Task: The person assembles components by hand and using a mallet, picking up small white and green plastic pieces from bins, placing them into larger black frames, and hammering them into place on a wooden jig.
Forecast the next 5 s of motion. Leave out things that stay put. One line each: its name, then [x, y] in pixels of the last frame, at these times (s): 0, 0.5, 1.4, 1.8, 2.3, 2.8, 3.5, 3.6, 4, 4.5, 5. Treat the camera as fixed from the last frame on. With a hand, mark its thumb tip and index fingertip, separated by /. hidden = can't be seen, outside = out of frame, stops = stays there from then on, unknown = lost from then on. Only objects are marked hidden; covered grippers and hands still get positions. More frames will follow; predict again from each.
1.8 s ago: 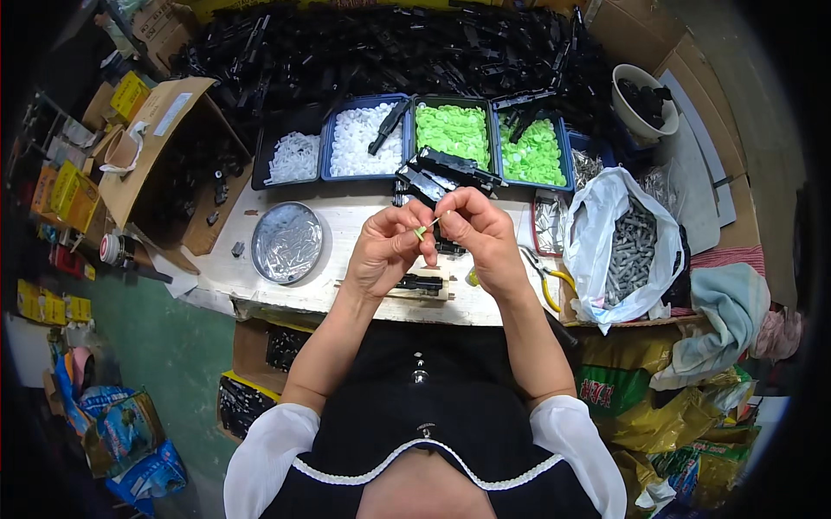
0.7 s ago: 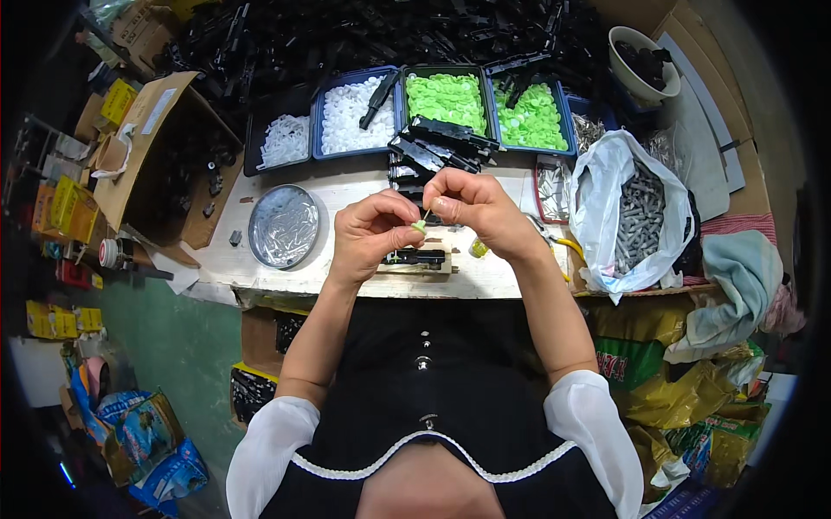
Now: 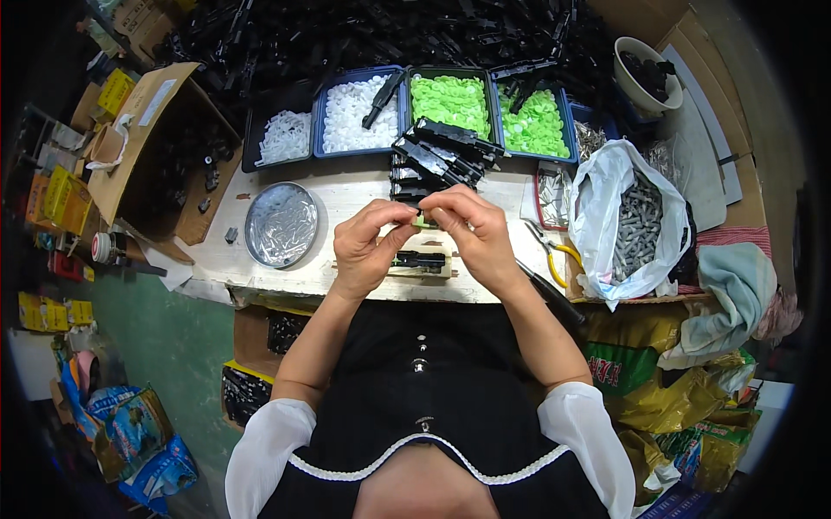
small green plastic piece: [418, 221] hidden hidden hidden hidden [391, 260] stops
left hand: [415, 229]/[410, 211] [387, 242]/[388, 228] [397, 266]/[394, 259] [403, 262]/[402, 250] [405, 265]/[405, 256] [283, 154]/[282, 148] [259, 118]/[260, 114] [257, 118]/[259, 113] [258, 122]/[253, 120] [250, 107]/[249, 108] [291, 194]/[290, 187]
right hand: [431, 216]/[426, 211] [423, 245]/[424, 240] [424, 262]/[417, 256] [639, 208]/[638, 204] [611, 211]/[621, 196] [605, 215]/[611, 201] [611, 210]/[613, 206] [614, 212]/[616, 210] [628, 206]/[632, 201] [632, 214]/[637, 210] [636, 199]/[641, 193]

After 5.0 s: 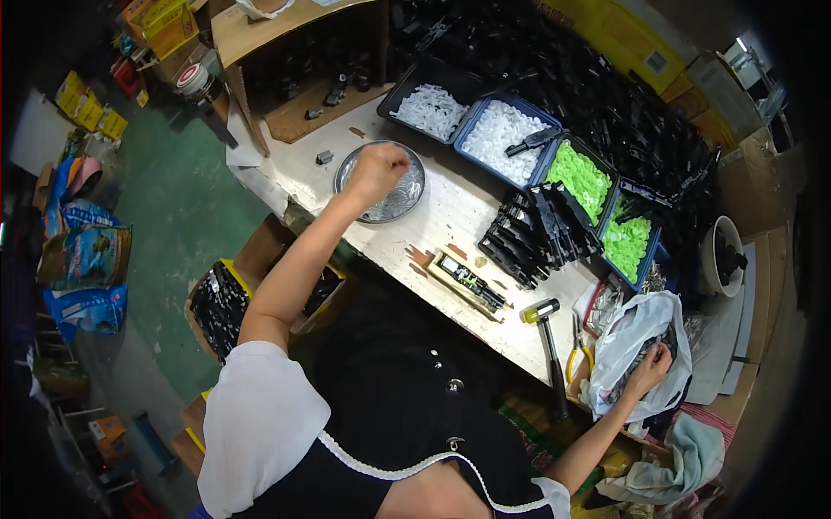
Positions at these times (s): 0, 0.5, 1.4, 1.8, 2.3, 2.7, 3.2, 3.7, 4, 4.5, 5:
small translucent plastic pin: hidden hidden [515, 208] [520, 217] [511, 237] hidden hidden hidden hidden hidden hidden
small gray plastic sleeve: hidden [662, 350] [537, 226] [537, 225] [525, 246] [508, 253] [501, 302] [489, 293] [487, 295] [486, 290] [492, 295]
left hand: [405, 164]/[408, 157] [409, 164]/[410, 161] [501, 207]/[509, 193] [506, 220]/[517, 213] [502, 231]/[510, 221] [496, 229]/[500, 234] [464, 285]/[472, 271] [466, 287]/[473, 274] [465, 288]/[469, 279] stops
right hand: [656, 347]/[662, 345] [658, 357]/[663, 353] [546, 250]/[548, 235] [548, 253]/[549, 235] [543, 263]/[542, 247] [522, 269]/[524, 256] [504, 312]/[508, 301] [496, 302]/[499, 292] [495, 305]/[498, 293] [505, 315]/[493, 298] [519, 293]/[506, 281]

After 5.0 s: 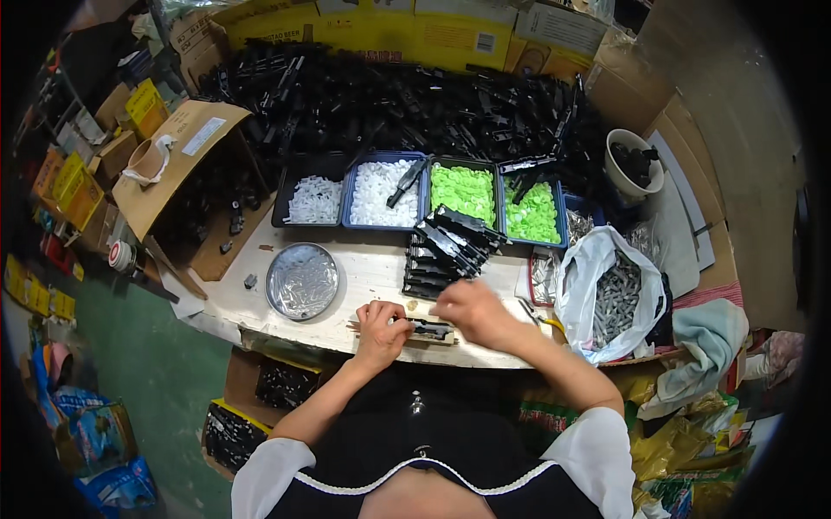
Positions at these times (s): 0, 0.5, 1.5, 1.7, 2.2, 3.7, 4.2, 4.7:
yellow-faced mallet: [508, 343] [508, 343] [508, 343] [508, 343] [508, 343] [497, 335] [482, 344] [480, 357]
black plastic cover: [406, 182] [406, 193] [432, 325] [422, 313] [393, 326] [415, 326] stops
left hand: [409, 331]/[410, 328] [413, 337]/[413, 335] [400, 316]/[406, 316] [416, 299]/[422, 293] [379, 331]/[377, 311] [380, 333]/[414, 327] [383, 334]/[415, 328] [390, 337]/[413, 327]
right hand: [453, 315]/[436, 311] [410, 190]/[412, 191] [461, 314]/[452, 295] [436, 322]/[426, 294] [418, 335]/[411, 317] [499, 337]/[498, 325] [463, 342]/[464, 323] [453, 345]/[453, 330]

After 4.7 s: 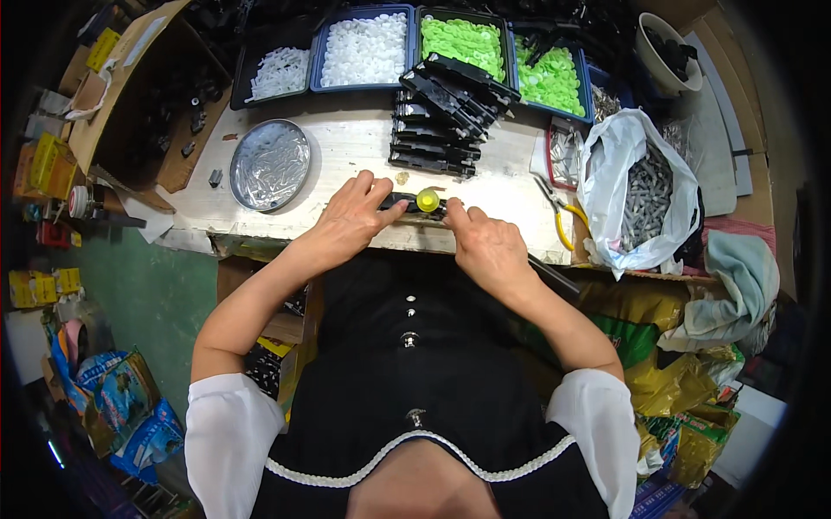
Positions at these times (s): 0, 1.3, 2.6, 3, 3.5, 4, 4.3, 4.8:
yellow-faced mallet: [491, 241] [443, 201] [539, 222] [528, 220] stops
black plastic frame: [414, 208] [414, 208] [437, 154] [470, 88] [458, 75] [468, 73] stops
black plastic cover: [414, 204] [414, 204] [437, 150] [470, 84] [458, 72] [467, 71] stops
black plastic frame: hidden hidden hidden hidden hidden hidden outside [545, 47]
left hand: [377, 216]/[405, 203] [374, 210]/[369, 173] [409, 158]/[424, 140] [436, 98]/[460, 86] [431, 101]/[436, 74] [244, 186]/[238, 177] [227, 198]/[223, 193] [232, 178]/[221, 171]
right hand: [455, 225]/[454, 206] [420, 181]/[427, 181] [521, 216]/[523, 201] [537, 214]/[534, 203] [519, 48]/[516, 43] outside [477, 3]/outside [536, 59]/[526, 40]

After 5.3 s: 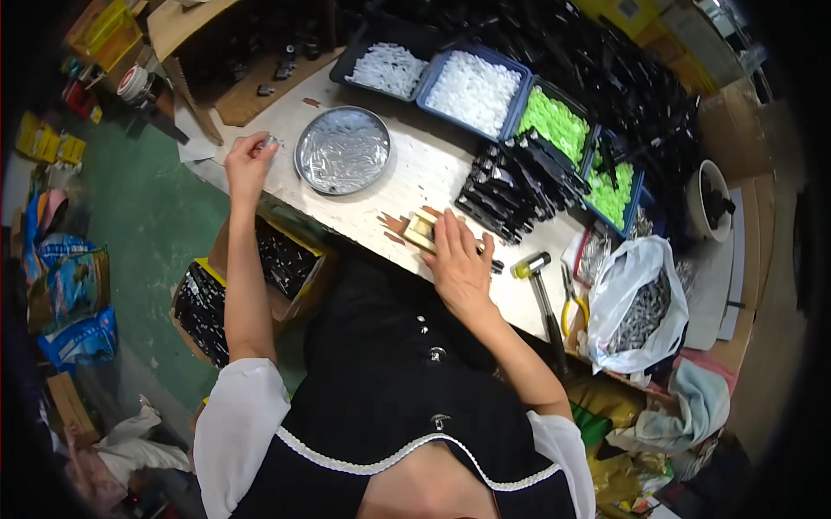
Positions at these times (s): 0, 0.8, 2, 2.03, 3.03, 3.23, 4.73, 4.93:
small gray metal block: [271, 143] [430, 231] stops
small white plastic piece: hidden hidden hidden hidden hidden [494, 93] [480, 216] [482, 216]
thin metal spring: hidden hidden hidden hidden hidden [612, 250] [490, 210] [494, 211]
left hand: [276, 146]/[272, 135] [423, 237]/[441, 226] [463, 102]/[455, 86] [464, 97]/[456, 81] [484, 63]/[485, 63] [487, 85]/[502, 86] [470, 217]/[480, 204] [473, 222]/[484, 206]
right hand: [428, 255]/[444, 221] [480, 259]/[491, 244] [585, 273]/[590, 267] [586, 271]/[590, 267] [599, 261]/[597, 257] [611, 259]/[610, 256] [496, 215]/[493, 209] [502, 215]/[500, 211]

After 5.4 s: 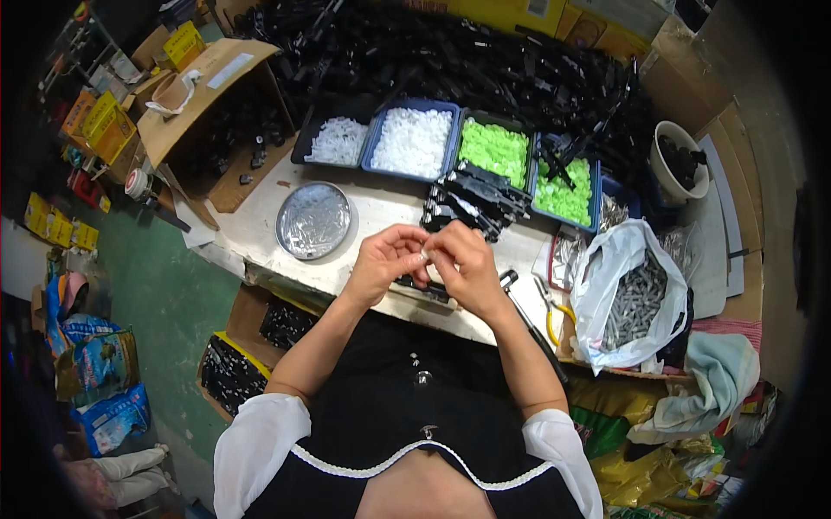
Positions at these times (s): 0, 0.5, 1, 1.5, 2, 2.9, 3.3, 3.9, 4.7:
left hand: [423, 258]/[428, 239] [426, 262]/[435, 251] [407, 257]/[410, 246] [400, 277]/[406, 267] [403, 278]/[409, 265] [467, 134]/[471, 133] [475, 150]/[473, 144] [501, 134]/[497, 135] [434, 282]/[436, 274]
right hand: [434, 252]/[434, 250] [436, 258]/[440, 253] [438, 272]/[442, 271] [418, 280]/[417, 278] [420, 281]/[417, 279] [514, 284]/[518, 281] [518, 284]/[521, 283] [522, 283]/[523, 281] [451, 265]/[452, 257]

